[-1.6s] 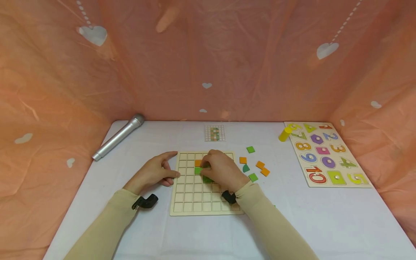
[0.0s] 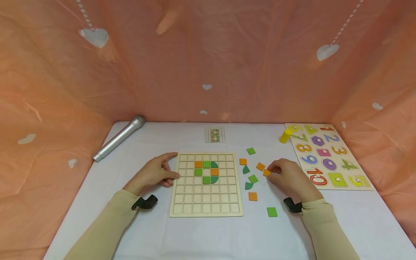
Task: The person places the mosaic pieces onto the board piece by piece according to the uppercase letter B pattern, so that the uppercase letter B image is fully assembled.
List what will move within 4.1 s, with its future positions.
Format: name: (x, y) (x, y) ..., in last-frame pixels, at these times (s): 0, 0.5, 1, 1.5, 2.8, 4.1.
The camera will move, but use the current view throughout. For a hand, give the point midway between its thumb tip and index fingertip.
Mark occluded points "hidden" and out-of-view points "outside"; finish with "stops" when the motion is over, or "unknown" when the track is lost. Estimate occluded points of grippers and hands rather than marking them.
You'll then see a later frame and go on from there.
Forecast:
orange square tile: (266, 173) (267, 174) (244, 171) (205, 175) (197, 180) (197, 180)
right hand: (264, 175) (266, 176) (243, 173) (203, 177) (197, 182) (252, 179)

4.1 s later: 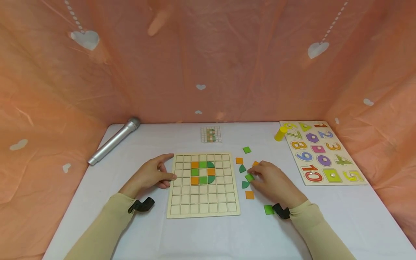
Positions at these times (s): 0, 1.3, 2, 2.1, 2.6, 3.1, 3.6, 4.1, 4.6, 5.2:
green square tile: (250, 178) (205, 175) (194, 188) stops
orange square tile: (255, 163) (255, 163) (255, 163) (255, 163) (255, 163) (255, 163) (257, 164) (256, 165) (250, 165) (214, 181)
right hand: (248, 178) (205, 177) (193, 189) (193, 189) (193, 190) (218, 172) (250, 164) (254, 166) (248, 167) (212, 183)

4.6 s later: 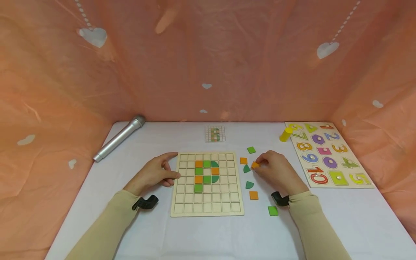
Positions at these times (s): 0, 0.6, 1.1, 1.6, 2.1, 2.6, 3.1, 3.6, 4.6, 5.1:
orange square tile: (255, 165) (218, 180) (207, 188) stops
teal quarter-circle tile: (250, 185) (250, 185) (250, 185) (250, 185) (250, 185) (250, 185) (250, 185) (250, 185) (246, 184) (231, 179)
right hand: (253, 167) (216, 182) (205, 189) (205, 190) (206, 189) (230, 176) (253, 179) (253, 182) (241, 186) (228, 181)

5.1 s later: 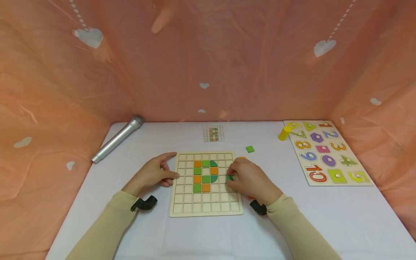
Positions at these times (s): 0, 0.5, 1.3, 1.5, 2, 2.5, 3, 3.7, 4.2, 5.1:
teal quarter-circle tile: (229, 178) (215, 185) stops
orange square tile: (242, 158) (242, 158) (242, 158) (242, 158) (242, 159) (242, 160) (241, 159) (218, 176) (198, 189) (196, 197)
right hand: (226, 180) (211, 188) (212, 189) (212, 190) (227, 169) (243, 160) (240, 161) (218, 177) (198, 192) (196, 199)

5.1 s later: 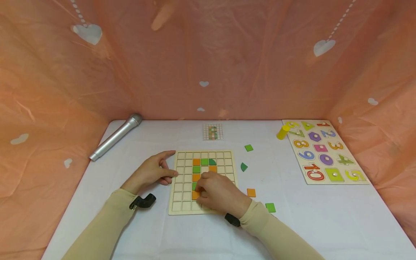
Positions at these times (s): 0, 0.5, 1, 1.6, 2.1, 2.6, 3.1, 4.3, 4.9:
green square tile: (270, 207) (270, 207) (270, 207) (270, 207) (270, 207) (271, 207) (254, 201) (195, 205) (194, 206)
right hand: (195, 198) (196, 197) (215, 186) (244, 187) (256, 198) (267, 211) (251, 203) (195, 205) (196, 206)

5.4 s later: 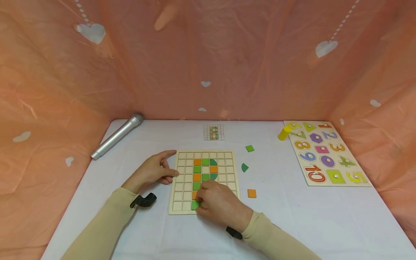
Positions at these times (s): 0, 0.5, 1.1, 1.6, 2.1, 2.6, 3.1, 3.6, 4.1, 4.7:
orange square tile: (252, 194) (252, 194) (252, 194) (252, 193) (239, 190) (211, 195) (206, 205) stops
right hand: (197, 206) (199, 205) (244, 195) (252, 195) (238, 192) (212, 197) (207, 206) (206, 207) (223, 178) (247, 148)

